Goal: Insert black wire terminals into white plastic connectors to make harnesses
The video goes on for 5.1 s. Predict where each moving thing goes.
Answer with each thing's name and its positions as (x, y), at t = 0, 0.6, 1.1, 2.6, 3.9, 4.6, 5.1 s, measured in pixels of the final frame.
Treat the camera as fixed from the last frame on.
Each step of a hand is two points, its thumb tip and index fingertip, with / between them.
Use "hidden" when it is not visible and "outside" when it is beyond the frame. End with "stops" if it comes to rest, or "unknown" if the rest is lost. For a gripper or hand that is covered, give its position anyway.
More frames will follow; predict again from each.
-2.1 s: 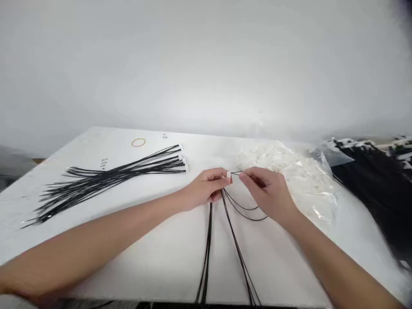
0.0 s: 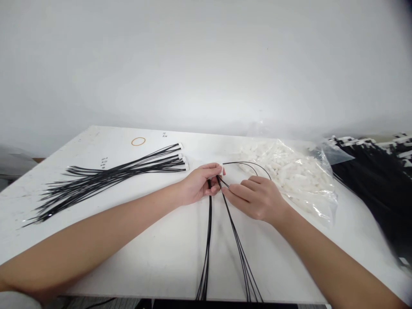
left hand: (224, 167)/(224, 174) (224, 167)/(224, 174) (225, 168)/(224, 175) (226, 170)/(225, 177) (229, 176)/(224, 182) stops
right hand: (233, 190)/(230, 194) (232, 188)/(231, 194) (231, 186)/(227, 190) (254, 169)/(252, 170) (242, 177)/(238, 179) stops

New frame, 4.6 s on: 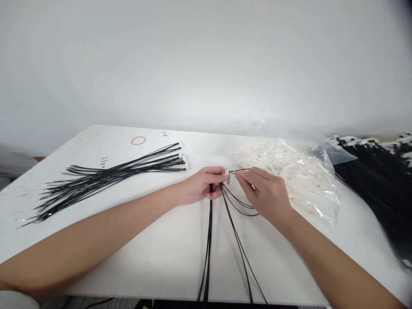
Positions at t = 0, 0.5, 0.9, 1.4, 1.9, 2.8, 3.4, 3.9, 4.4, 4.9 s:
left hand: (229, 178)/(225, 183) (230, 177)/(227, 183) (226, 170)/(225, 177) (225, 170)/(225, 177) (226, 170)/(225, 177) stops
right hand: (243, 178)/(238, 180) (244, 178)/(239, 181) (236, 191)/(232, 196) (233, 189)/(228, 193) (234, 189)/(229, 189) (307, 145)/(303, 143) (248, 173)/(253, 180) (249, 172)/(255, 182) (249, 173)/(255, 183) (249, 172)/(252, 181)

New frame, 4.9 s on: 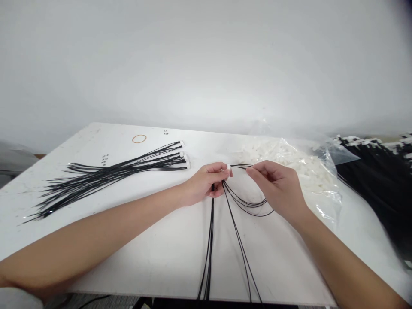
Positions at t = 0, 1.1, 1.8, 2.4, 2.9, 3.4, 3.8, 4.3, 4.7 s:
right hand: (251, 171)/(254, 180) (248, 173)/(246, 172) (239, 186)/(237, 195) (239, 185)/(235, 185) (343, 133)/(329, 135) (253, 173)/(255, 175) (254, 171)/(254, 174) (252, 173)/(251, 175) (247, 178)/(243, 176)

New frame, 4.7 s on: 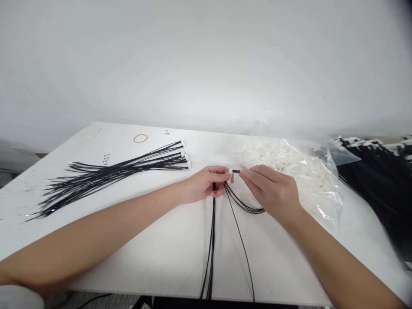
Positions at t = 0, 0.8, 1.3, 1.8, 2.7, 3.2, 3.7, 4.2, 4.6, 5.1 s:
left hand: (233, 177)/(232, 182) (229, 169)/(227, 177) (228, 168)/(228, 176) (229, 168)/(227, 176) (231, 168)/(230, 175) (231, 168)/(230, 176) (232, 170)/(231, 178) (233, 174)/(232, 181) stops
right hand: (249, 178)/(244, 176) (239, 188)/(231, 184) (255, 180)/(254, 179) (372, 129)/(351, 138) (251, 176)/(251, 184) (250, 177)/(250, 185) (251, 173)/(251, 182) (246, 177)/(244, 176) stops

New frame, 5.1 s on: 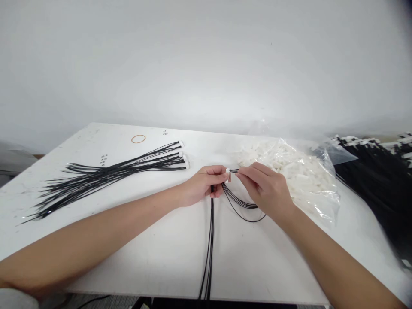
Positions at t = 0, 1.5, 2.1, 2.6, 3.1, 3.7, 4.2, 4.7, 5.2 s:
black wire harness: (225, 187) (225, 187) (223, 180) stops
left hand: (229, 176)/(226, 182) (230, 175)/(226, 182) (226, 167)/(226, 174) stops
right hand: (244, 176)/(241, 179) (241, 176)/(240, 177) (236, 185)/(233, 187) (226, 189)/(223, 193) (226, 187)/(223, 193) (230, 188)/(222, 192) (228, 187)/(222, 193) (234, 187)/(228, 184) (352, 130)/(329, 132)

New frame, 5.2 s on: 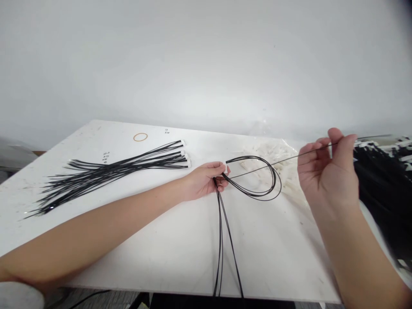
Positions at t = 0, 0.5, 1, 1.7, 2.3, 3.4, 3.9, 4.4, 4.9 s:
right hand: (353, 132)/(330, 133) (259, 177)/(254, 176) (258, 177)/(252, 178) (248, 180)/(243, 176) (242, 178)/(239, 176) (230, 198)/(226, 205) (230, 197)/(227, 204) (230, 193)/(225, 199) (231, 194)/(228, 201)

